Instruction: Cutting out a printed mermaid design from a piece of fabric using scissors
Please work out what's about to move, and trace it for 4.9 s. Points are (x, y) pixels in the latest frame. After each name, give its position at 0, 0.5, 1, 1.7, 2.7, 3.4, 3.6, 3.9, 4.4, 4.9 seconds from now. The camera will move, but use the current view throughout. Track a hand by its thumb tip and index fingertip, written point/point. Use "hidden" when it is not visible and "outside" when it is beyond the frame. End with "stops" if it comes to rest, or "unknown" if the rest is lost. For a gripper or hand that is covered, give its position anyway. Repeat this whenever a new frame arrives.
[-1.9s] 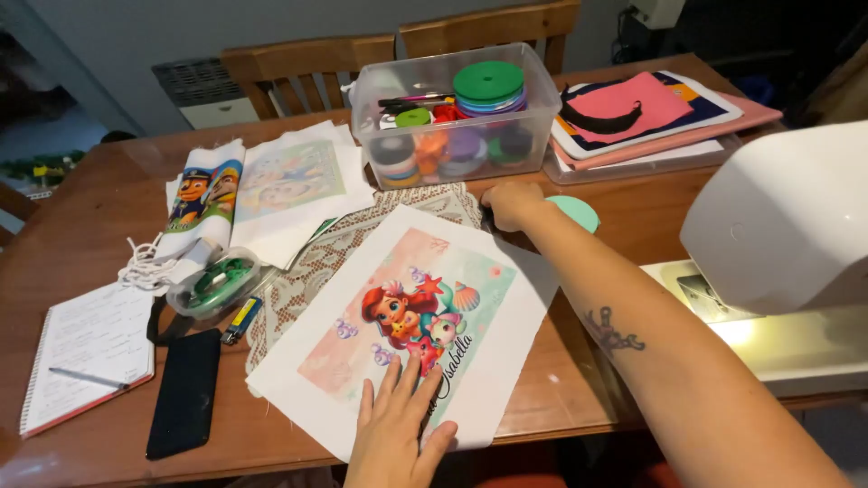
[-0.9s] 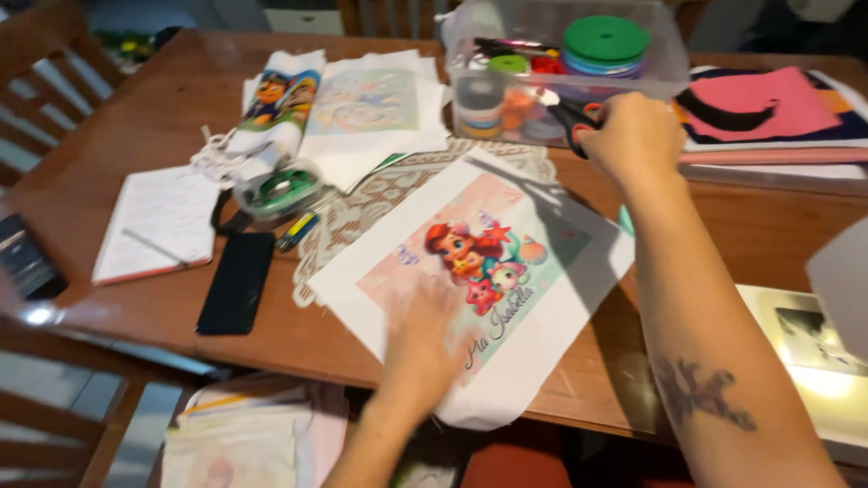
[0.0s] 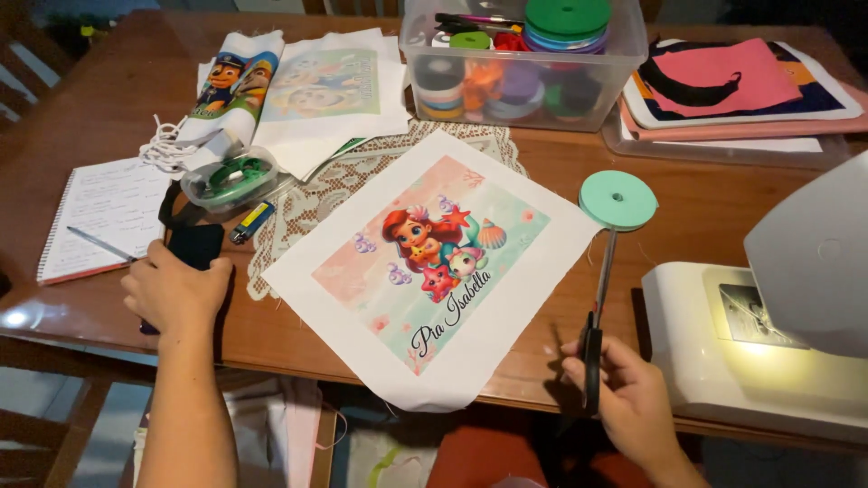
black-handled scissors: (595, 325) (552, 275) (471, 189) (555, 456) (487, 464) (487, 467) (488, 467) (492, 468) (490, 466) (481, 462)
left hand: (221, 261)/(157, 248) (339, 283)/(301, 253) (375, 282)/(343, 246) (387, 403)/(419, 398) (440, 423)/(446, 409) (442, 425)/(448, 414) (441, 425)/(450, 416) (443, 426)/(449, 418) (452, 437)/(461, 427) (460, 451)/(464, 446)
right hand: (570, 367)/(565, 355) (529, 329)/(551, 327) (462, 229)/(495, 224) outside outside outside outside outside outside outside

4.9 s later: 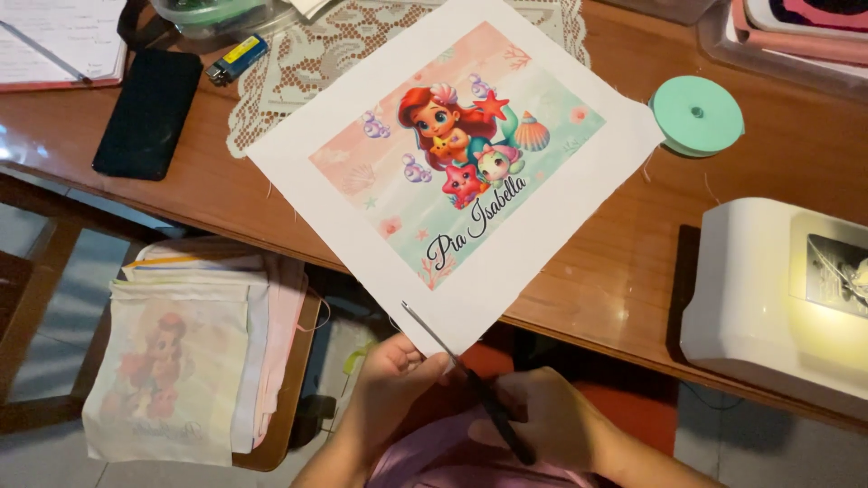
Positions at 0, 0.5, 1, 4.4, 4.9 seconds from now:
white fabric with printed mermaid design: (456, 149) (454, 157) (451, 166) hidden (474, 200)
black-handled scissors: (468, 374) (462, 371) (454, 369) (402, 334) (387, 321)
left hand: (448, 360)/(452, 355) (454, 367)/(449, 382) (469, 375)/(490, 362) unknown
right hand: (475, 430)/(517, 427) (469, 429)/(517, 427) (461, 426)/(502, 427) (446, 378)/(465, 383) (390, 377)/(449, 368)

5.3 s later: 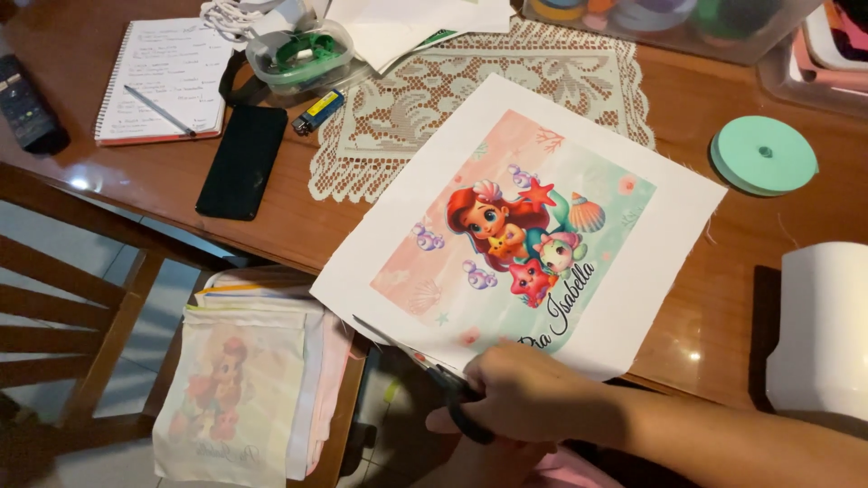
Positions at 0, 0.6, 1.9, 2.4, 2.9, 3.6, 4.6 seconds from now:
white fabric with printed mermaid design: (513, 240) (514, 245) hidden (514, 252) (516, 252) (519, 247) (518, 217)
black-handled scissors: (433, 369) (416, 367) (376, 342) (368, 339) (359, 330) (497, 181) (417, 172)
thin white fabric strip: hidden hidden hidden (515, 415) (506, 410) (466, 402) hidden
left hand: (513, 440)/(540, 430) (531, 436)/(552, 417) unknown
right hand: (433, 425)/(500, 420) (415, 420)/(483, 420) (379, 392)/(436, 394) (368, 387)/(426, 394) (362, 379)/(416, 381) (519, 225)/(551, 208) (455, 203)/(472, 166)

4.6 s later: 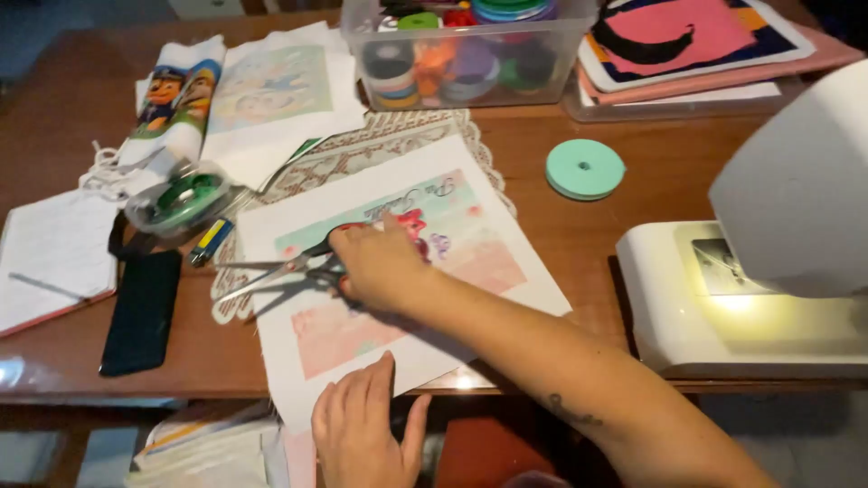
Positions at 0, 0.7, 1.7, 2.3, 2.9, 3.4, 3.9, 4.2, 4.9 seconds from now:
black-handled scissors: (298, 267) hidden hidden (462, 479) (476, 478) (481, 476) (472, 476) (476, 478) (464, 477)
left hand: (422, 395)/(385, 358) (371, 365)/(363, 309) (335, 437)/(332, 431) (411, 446)/(422, 428) (423, 450)/(431, 438) (426, 448)/(434, 443) (435, 454)/(438, 462) (438, 461)/(441, 469) (448, 479)/(452, 477)
right hand: (343, 283)/(347, 247) (464, 469)/(473, 481) unknown

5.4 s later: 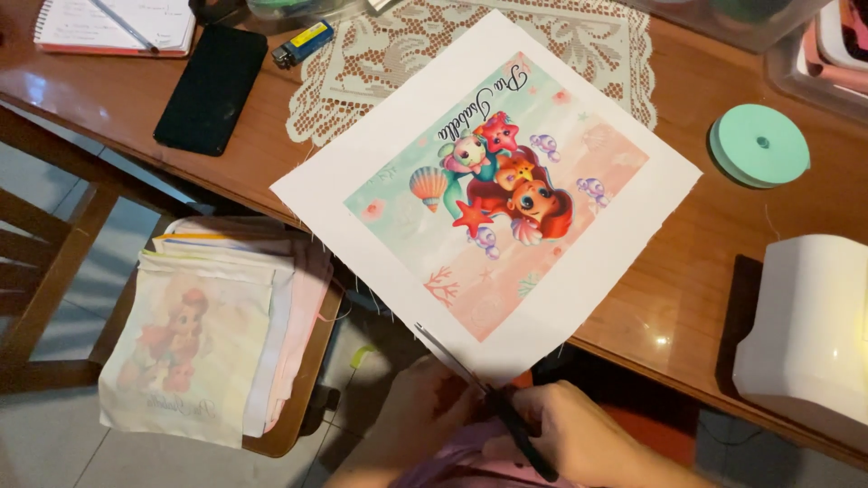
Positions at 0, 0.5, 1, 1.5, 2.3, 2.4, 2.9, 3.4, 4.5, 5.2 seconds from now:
white fabric with printed mermaid design: (492, 190) (493, 195) (493, 198) (494, 202) (492, 211) (491, 213) (491, 218) stops
black-handled scissors: (487, 392) (480, 385) (476, 383) (468, 376) (464, 380) (463, 378) (451, 372) (440, 367) (421, 360) (395, 350)
left hand: (472, 391)/(478, 390) (478, 390)/(482, 385) (475, 393)/(498, 382) (489, 395)/(506, 389) (415, 349)/(422, 359) (416, 352)/(422, 364) (421, 360)/(431, 370) (429, 367)/(436, 362) (439, 375)/(446, 380) (442, 378)/(458, 369)
right hand: (484, 450)/(530, 445) (485, 444)/(521, 443) (493, 441)/(528, 438) (470, 439)/(514, 434) (473, 433)/(517, 436) (474, 436)/(518, 431) (457, 430)/(514, 423) (449, 427)/(500, 417) (433, 419)/(482, 410) (405, 415)/(456, 407)

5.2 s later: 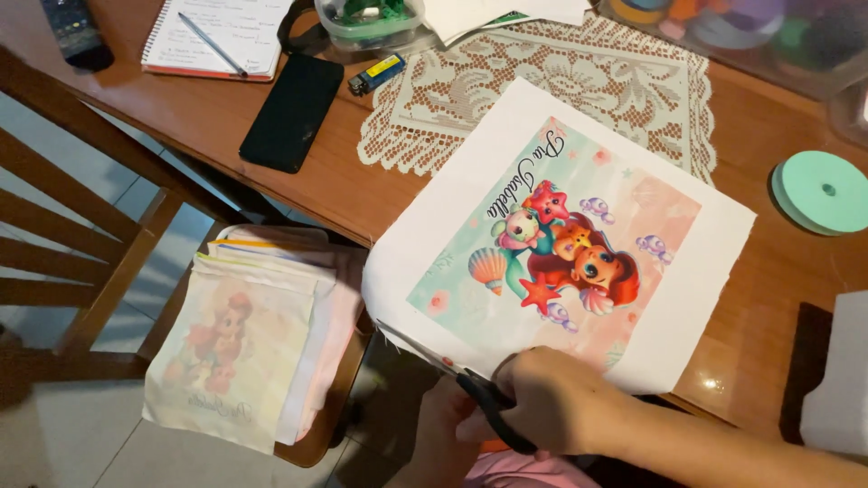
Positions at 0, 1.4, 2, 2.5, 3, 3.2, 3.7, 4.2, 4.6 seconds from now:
white fabric with printed mermaid design: (553, 253) (555, 255) (551, 257) (553, 257) (560, 251) (560, 251) (558, 241) (543, 197) (557, 210)
black-handled scissors: (456, 371) (427, 354) (416, 346) (409, 342) (412, 342) (412, 340) (575, 172) (547, 100) (717, 400)
thin white fabric strip: hidden hidden hidden hidden (506, 404) (465, 373) (379, 308) hidden hidden
left hand: (495, 403)/(512, 395) (495, 409)/(494, 409) (500, 404)/(492, 395) (499, 402)/(506, 391) (518, 408)/(523, 409) unknown
right hand: (465, 437)/(516, 434) (470, 404)/(491, 403) (426, 402)/(487, 388) (419, 398)/(481, 388) (422, 408)/(476, 388) (426, 396)/(479, 378) (593, 223)/(617, 215) (597, 145)/(594, 104) outside/(676, 443)

